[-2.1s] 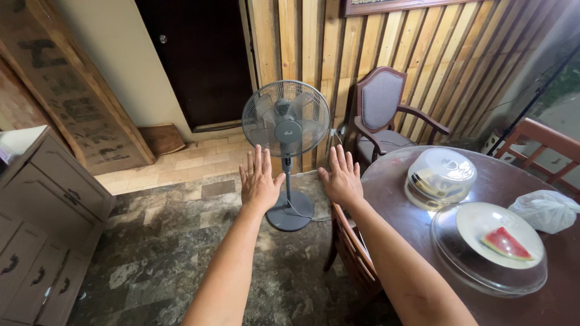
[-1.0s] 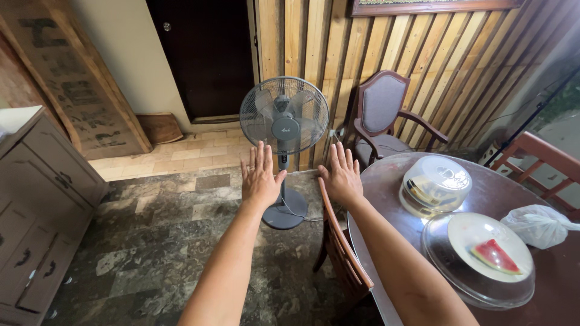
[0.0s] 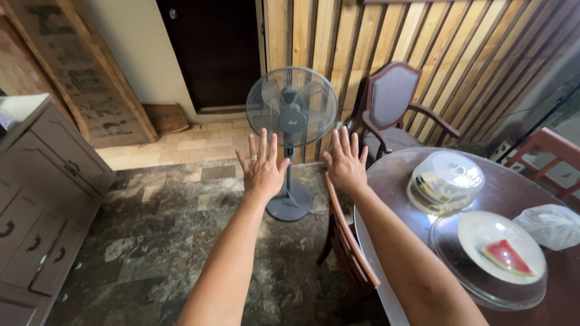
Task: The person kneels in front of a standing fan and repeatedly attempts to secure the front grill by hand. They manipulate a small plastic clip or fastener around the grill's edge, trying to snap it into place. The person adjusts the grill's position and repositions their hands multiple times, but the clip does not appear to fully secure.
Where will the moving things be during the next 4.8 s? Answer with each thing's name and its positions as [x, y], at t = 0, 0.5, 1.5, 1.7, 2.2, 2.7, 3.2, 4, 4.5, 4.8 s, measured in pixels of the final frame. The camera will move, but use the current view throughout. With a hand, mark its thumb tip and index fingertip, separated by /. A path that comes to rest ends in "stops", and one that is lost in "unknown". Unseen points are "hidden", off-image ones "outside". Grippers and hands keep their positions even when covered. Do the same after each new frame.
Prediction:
grey standing fan with wire grill: [292, 120] [292, 120] [292, 120] [292, 120] [292, 120] [292, 120] [293, 134] [294, 141] stops
left hand: [288, 160]/[273, 134] [271, 150]/[263, 134] [266, 167]/[267, 165] [271, 168]/[271, 165] [282, 167]/[285, 167] [296, 152]/[296, 150] [298, 152]/[299, 149] [294, 153]/[294, 149] stops
right hand: [324, 154]/[336, 130] [313, 145]/[324, 124] [299, 169]/[300, 169] [296, 171]/[297, 169] [307, 167]/[306, 165] [305, 153]/[304, 150] stops

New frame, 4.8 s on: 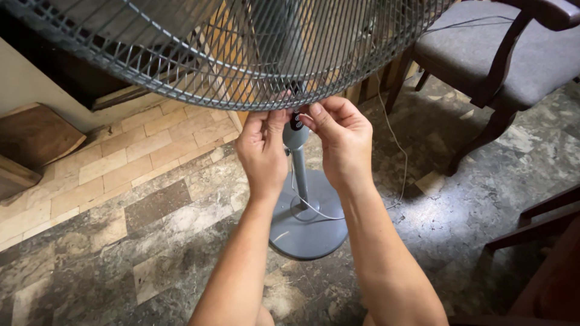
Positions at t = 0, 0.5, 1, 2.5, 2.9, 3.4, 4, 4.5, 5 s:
grey standing fan with wire grill: [272, 50] [272, 58] [264, 76] [268, 96] [244, 105] [256, 89] [270, 87] [261, 84] [259, 81]
left hand: [278, 109]/[282, 98] [276, 106]/[276, 95] [280, 109]/[285, 101] [289, 110]/[297, 100] [269, 107]/[274, 100] [293, 112]/[290, 100] [297, 117]/[295, 106] [295, 104]/[300, 97] [293, 108]/[296, 101]
right hand: [317, 106]/[315, 103] [306, 113]/[307, 99] [297, 108]/[297, 105] [318, 126]/[324, 104] [310, 120]/[307, 96] [320, 117]/[315, 98] [317, 117]/[317, 101] [315, 107]/[314, 107] [359, 97]/[381, 69]

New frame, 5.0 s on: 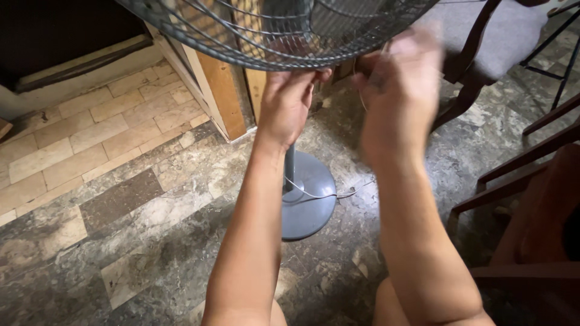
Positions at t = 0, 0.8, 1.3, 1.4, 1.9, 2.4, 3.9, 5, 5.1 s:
grey standing fan with wire grill: [285, 32] [300, 28] [296, 37] [292, 39] [284, 44] [297, 46] [264, 178] [330, 41] [316, 31]
small clear plastic clip: hidden hidden hidden hidden hidden hidden hidden [332, 56] [324, 44]
left hand: [313, 66]/[318, 58] [317, 68]/[324, 57] [308, 64]/[319, 50] [309, 63]/[317, 48] [310, 70]/[312, 50] [326, 61]/[322, 54] [306, 56]/[302, 33] [314, 59]/[329, 50] [322, 46]/[335, 43]
right hand: [398, 46]/[406, 23] outside outside outside [426, 7]/outside [362, 71]/[354, 42] [333, 88]/[350, 68] [328, 86]/[352, 48] [315, 75]/[327, 35]

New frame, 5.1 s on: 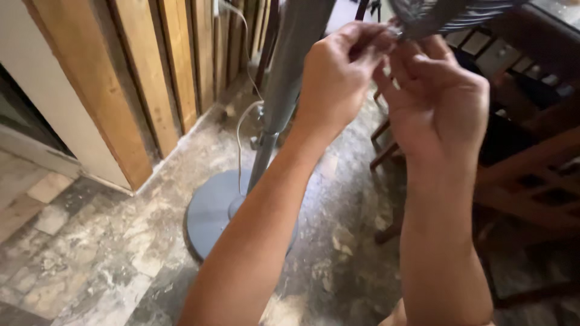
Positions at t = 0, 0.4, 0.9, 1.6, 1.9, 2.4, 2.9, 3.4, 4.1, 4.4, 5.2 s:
grey standing fan with wire grill: [444, 14] [439, 5] outside outside outside outside outside outside outside outside outside
small clear plastic clip: [399, 33] [406, 30] [400, 35] [394, 36] [393, 37] [394, 38] [396, 40] [395, 39] stops
left hand: [388, 37]/[391, 33] [386, 35]/[386, 35] [379, 34]/[386, 35] [374, 38]/[380, 33] [371, 43]/[365, 29] [374, 35]/[348, 1] [370, 42]/outside [365, 42]/outside [367, 36]/outside [370, 36]/outside [368, 42]/outside
right hand: [416, 64]/[415, 22] [426, 73]/[415, 3] [422, 73]/[412, 3] [423, 70]/[408, 1] [429, 67]/outside [433, 66]/[414, 0] [430, 70]/[416, 4] [434, 68]/[423, 3] [424, 66]/[413, 3] [425, 67]/[417, 2] [429, 64]/outside

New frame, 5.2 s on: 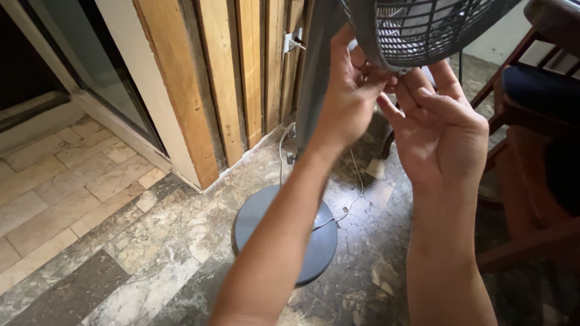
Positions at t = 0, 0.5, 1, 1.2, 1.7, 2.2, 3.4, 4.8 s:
grey standing fan with wire grill: [421, 31] [420, 29] [412, 29] [416, 32] [404, 16] [390, 29] [355, 26] [418, 23]
small clear plastic clip: [401, 72] [402, 68] [397, 70] [400, 69] [393, 71] [396, 72] [389, 72] [399, 60]
left hand: [387, 74]/[363, 20] [385, 72]/[359, 29] [381, 72]/[367, 24] [376, 67]/[359, 28] [378, 73]/[367, 38] [377, 73]/[370, 42] [363, 75]/[362, 64] [385, 65]/[360, 11]
right hand: [426, 95]/[425, 37] [425, 90]/[422, 37] [427, 93]/[423, 35] [429, 93]/[425, 39] [431, 90]/[424, 36] [448, 86]/[427, 49] [470, 79]/[427, 45] [475, 76]/[405, 58]

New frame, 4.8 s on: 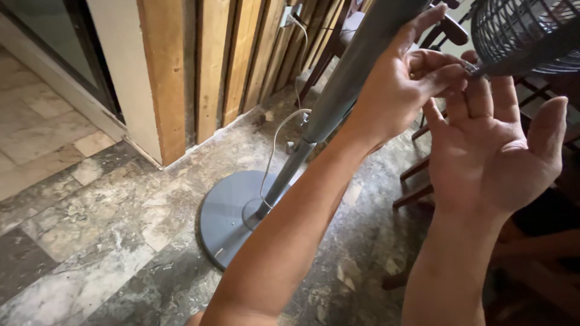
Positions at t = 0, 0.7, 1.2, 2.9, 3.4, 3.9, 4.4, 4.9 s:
grey standing fan with wire grill: [526, 36] [525, 36] [525, 36] [525, 36] [525, 36] [497, 64] [490, 53] [467, 28]
small clear plastic clip: [477, 72] hidden hidden hidden hidden [492, 91] [496, 92] [466, 93]
tiny metal screw: [468, 66] [464, 107] [462, 134] hidden hidden hidden hidden hidden
left hand: [455, 73]/[438, 8] [448, 68]/[429, 19] [454, 132]/[432, 96] [471, 117]/[487, 116] [434, 124]/[424, 109] [481, 100]/[483, 83] [534, 99]/[491, 87] [458, 95]/[460, 80]
right hand: [562, 105]/[496, 71] [510, 99]/[482, 74] [469, 143]/[470, 133] unknown

